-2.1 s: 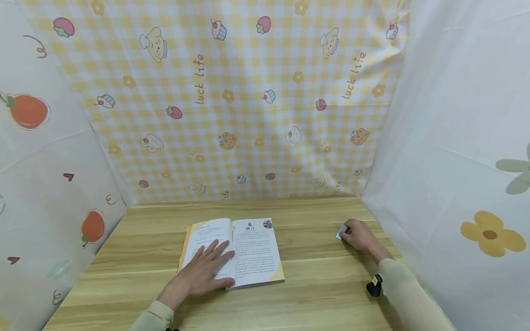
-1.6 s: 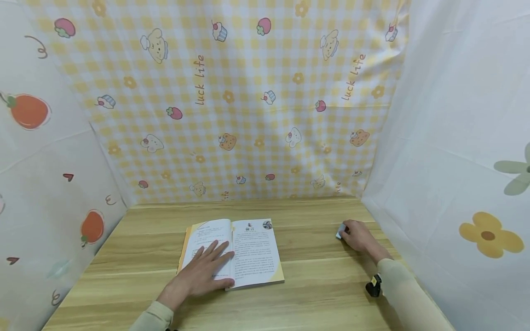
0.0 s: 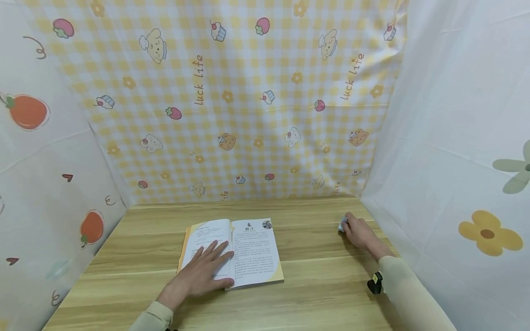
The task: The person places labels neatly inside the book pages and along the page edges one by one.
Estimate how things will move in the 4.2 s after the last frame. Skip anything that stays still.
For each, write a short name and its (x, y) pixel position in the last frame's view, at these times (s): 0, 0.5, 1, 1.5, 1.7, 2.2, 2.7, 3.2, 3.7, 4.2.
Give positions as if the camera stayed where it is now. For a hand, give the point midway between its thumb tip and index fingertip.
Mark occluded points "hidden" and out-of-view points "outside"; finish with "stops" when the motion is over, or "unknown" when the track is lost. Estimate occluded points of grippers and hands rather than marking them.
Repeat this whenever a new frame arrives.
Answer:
light blue sticky label: (342, 223) (343, 222) (343, 222) (343, 220) (342, 219) (338, 222) (330, 220) (322, 222) (317, 224) (309, 227)
right hand: (342, 225) (343, 223) (342, 222) (342, 223) (341, 225) (337, 227) (328, 226) (318, 225) (312, 227) (304, 230)

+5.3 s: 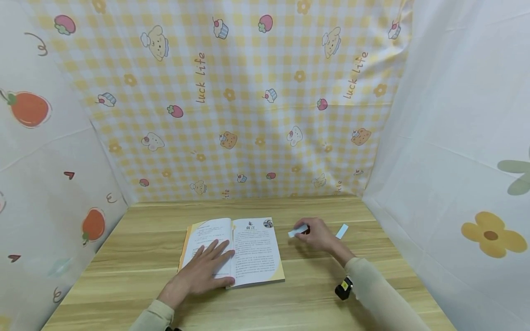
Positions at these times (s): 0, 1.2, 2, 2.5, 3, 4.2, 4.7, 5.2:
light blue sticky label: (298, 231) (280, 236) (276, 236) (276, 236) (276, 236) (275, 238) (272, 238) hidden
right hand: (292, 235) (273, 241) (270, 240) (270, 240) (270, 241) (270, 241) (267, 244) (266, 245)

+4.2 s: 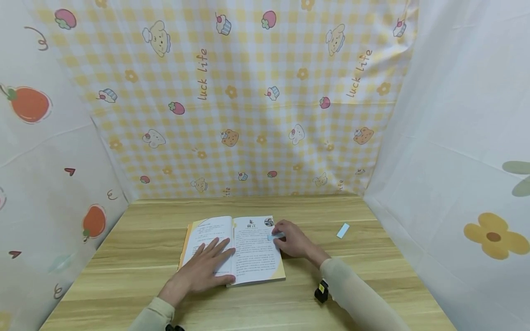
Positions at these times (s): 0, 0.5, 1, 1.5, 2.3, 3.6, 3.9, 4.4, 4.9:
right hand: (271, 240) (268, 243) (267, 244) (267, 244) (265, 244) (265, 250) (266, 249) stops

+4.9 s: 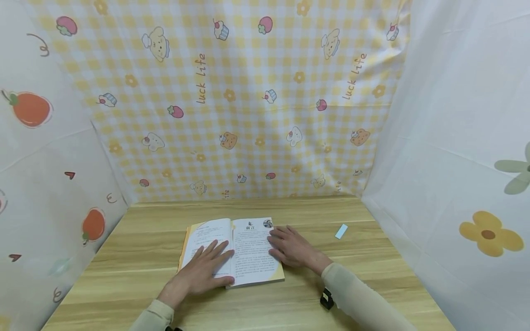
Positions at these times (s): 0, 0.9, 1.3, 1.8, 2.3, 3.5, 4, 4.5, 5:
right hand: (267, 247) (273, 247) (270, 260) (268, 270) (270, 275) stops

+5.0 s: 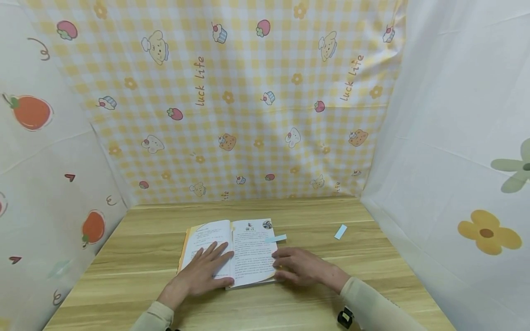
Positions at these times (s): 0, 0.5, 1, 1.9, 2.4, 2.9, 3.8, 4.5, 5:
right hand: (271, 273) (274, 272) (273, 271) (271, 259) (269, 258) (269, 255) (265, 259) (261, 262) (259, 261)

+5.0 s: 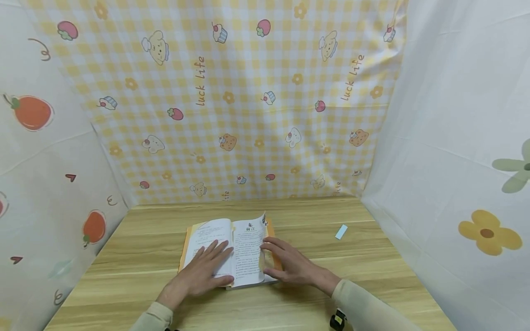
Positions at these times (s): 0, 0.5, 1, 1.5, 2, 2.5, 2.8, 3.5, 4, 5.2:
left hand: (229, 264) (227, 260) (227, 253) (229, 252) (230, 251) (229, 252) (229, 254) (227, 261) (226, 261) (226, 267)
right hand: (259, 261) (254, 263) (250, 266) (246, 268) (242, 271) (240, 273) (238, 275) (233, 278) (230, 282) (234, 284)

